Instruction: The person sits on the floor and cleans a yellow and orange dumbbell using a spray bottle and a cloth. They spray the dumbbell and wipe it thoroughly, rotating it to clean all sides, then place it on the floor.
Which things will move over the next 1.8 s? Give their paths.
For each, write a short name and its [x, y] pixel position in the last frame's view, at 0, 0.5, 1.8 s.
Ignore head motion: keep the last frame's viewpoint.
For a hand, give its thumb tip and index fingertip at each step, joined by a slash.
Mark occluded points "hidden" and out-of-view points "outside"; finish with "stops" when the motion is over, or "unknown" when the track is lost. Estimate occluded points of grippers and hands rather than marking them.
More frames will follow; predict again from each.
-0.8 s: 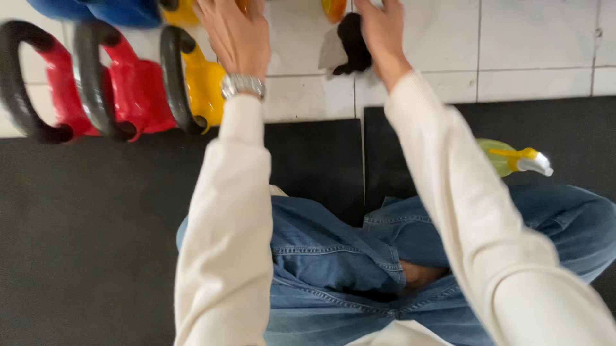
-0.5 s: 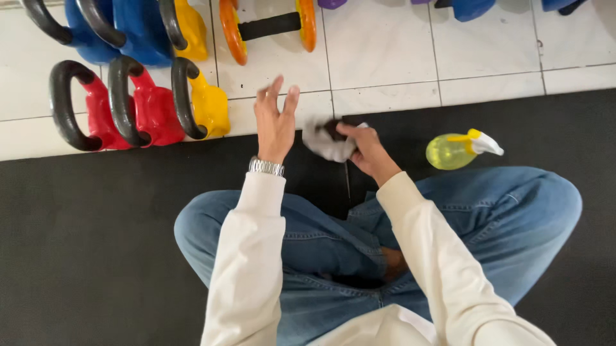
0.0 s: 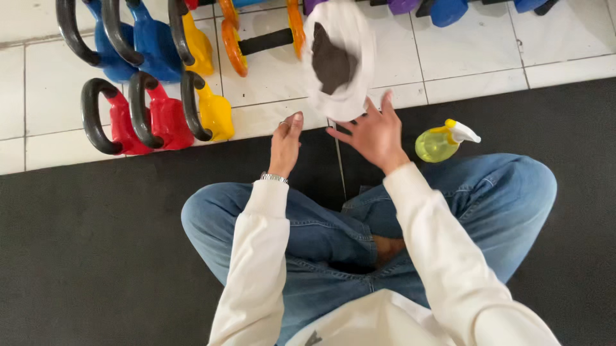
gray and black cloth: [337, 60] [315, 131] [300, 124]
yellow kettlebell with black handle: [208, 109] [208, 109] [298, 157]
left hand: [301, 123]/[299, 119] [224, 112]/[193, 100] [275, 137]/[283, 159]
right hand: [379, 101]/[358, 106] [329, 118]/[318, 118] [309, 143]/[304, 125]

